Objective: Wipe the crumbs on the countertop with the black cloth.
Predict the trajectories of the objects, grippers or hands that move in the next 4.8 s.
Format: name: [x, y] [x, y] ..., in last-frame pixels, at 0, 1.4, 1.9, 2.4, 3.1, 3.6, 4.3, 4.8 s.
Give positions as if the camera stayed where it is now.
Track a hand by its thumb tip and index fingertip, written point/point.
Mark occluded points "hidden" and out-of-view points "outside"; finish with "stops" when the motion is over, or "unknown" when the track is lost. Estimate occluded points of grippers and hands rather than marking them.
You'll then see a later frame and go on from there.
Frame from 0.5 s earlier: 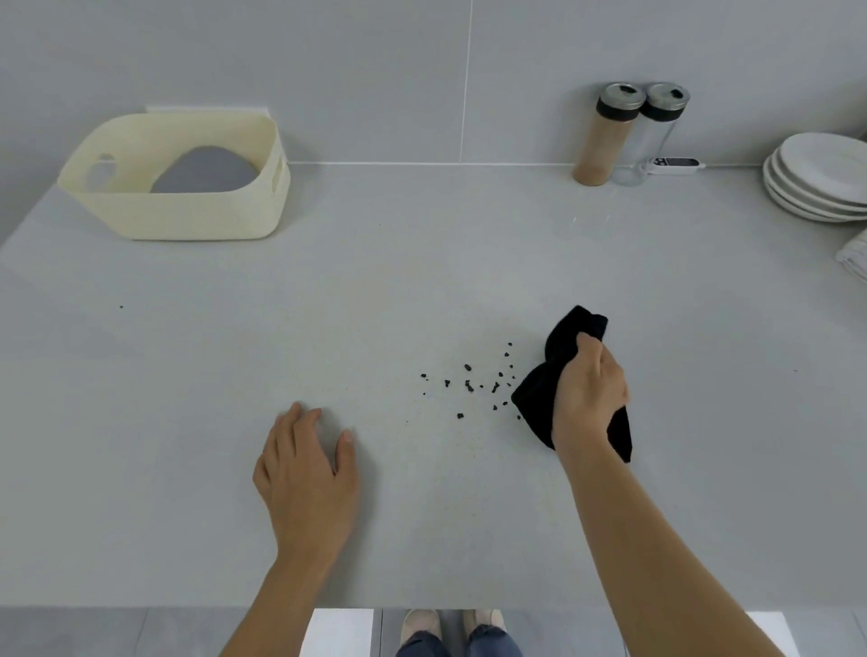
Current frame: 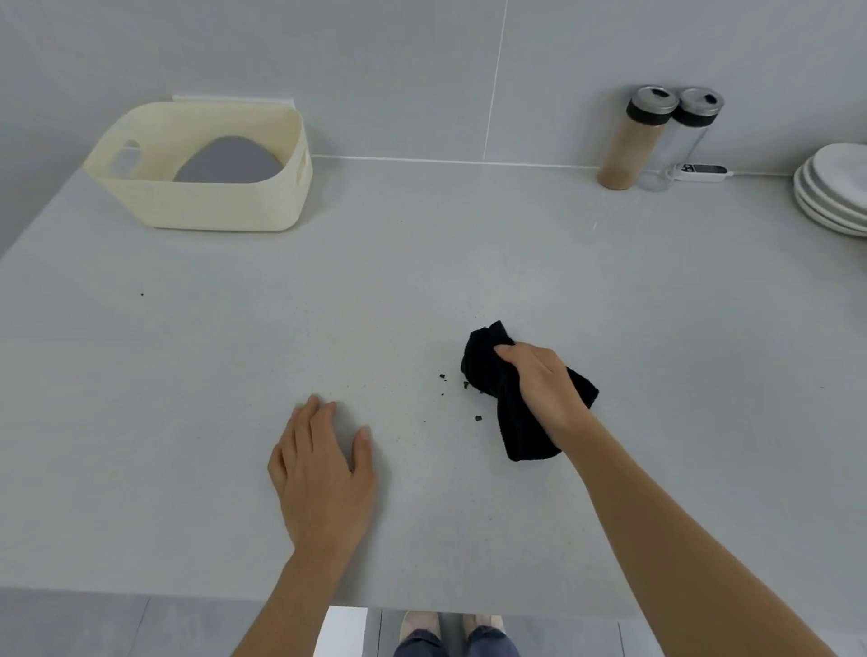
black cloth: [518, 392] [521, 369] [568, 339] [543, 339] [544, 321] [493, 353] [467, 461] [481, 482]
left hand: [362, 428]/[331, 409] [352, 397]/[342, 379] [351, 395]/[342, 380] [350, 398]/[343, 379] [350, 397]/[341, 379] [349, 396]/[341, 376] [350, 395]/[343, 376] [375, 396]/[347, 359]
right hand: [498, 344]/[527, 368] [545, 336]/[521, 347] [599, 280]/[573, 308] [537, 389]/[528, 331] [535, 302]/[540, 292] [467, 344]/[473, 333] [460, 495]/[425, 476] [424, 510]/[421, 435]

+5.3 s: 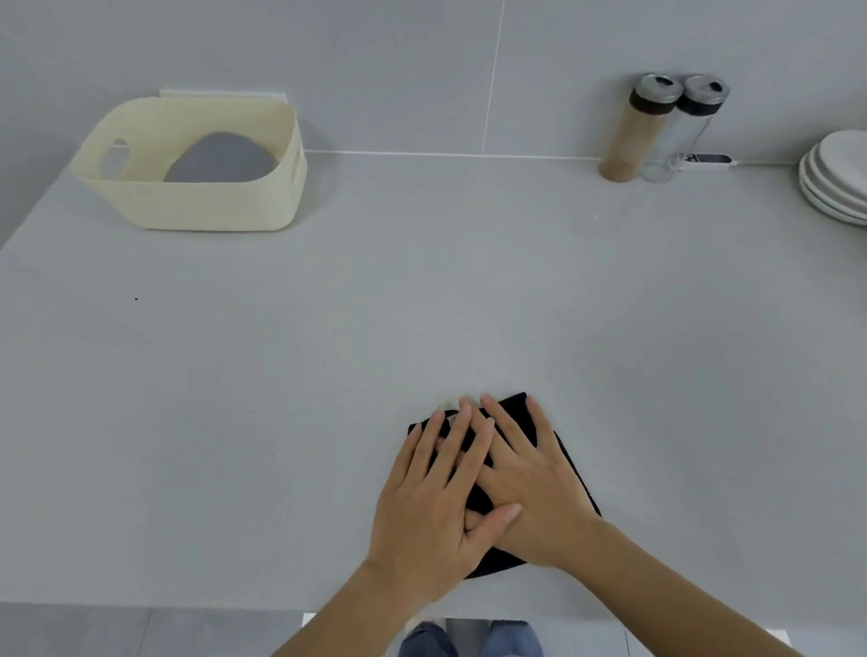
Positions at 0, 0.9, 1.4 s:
black cloth: [497, 481] [772, 451] [823, 451]
left hand: [511, 494]/[486, 421] [827, 454]/[781, 391] outside/[837, 396]
right hand: [450, 492]/[450, 425] [738, 448]/[713, 405] [796, 449]/[772, 403]

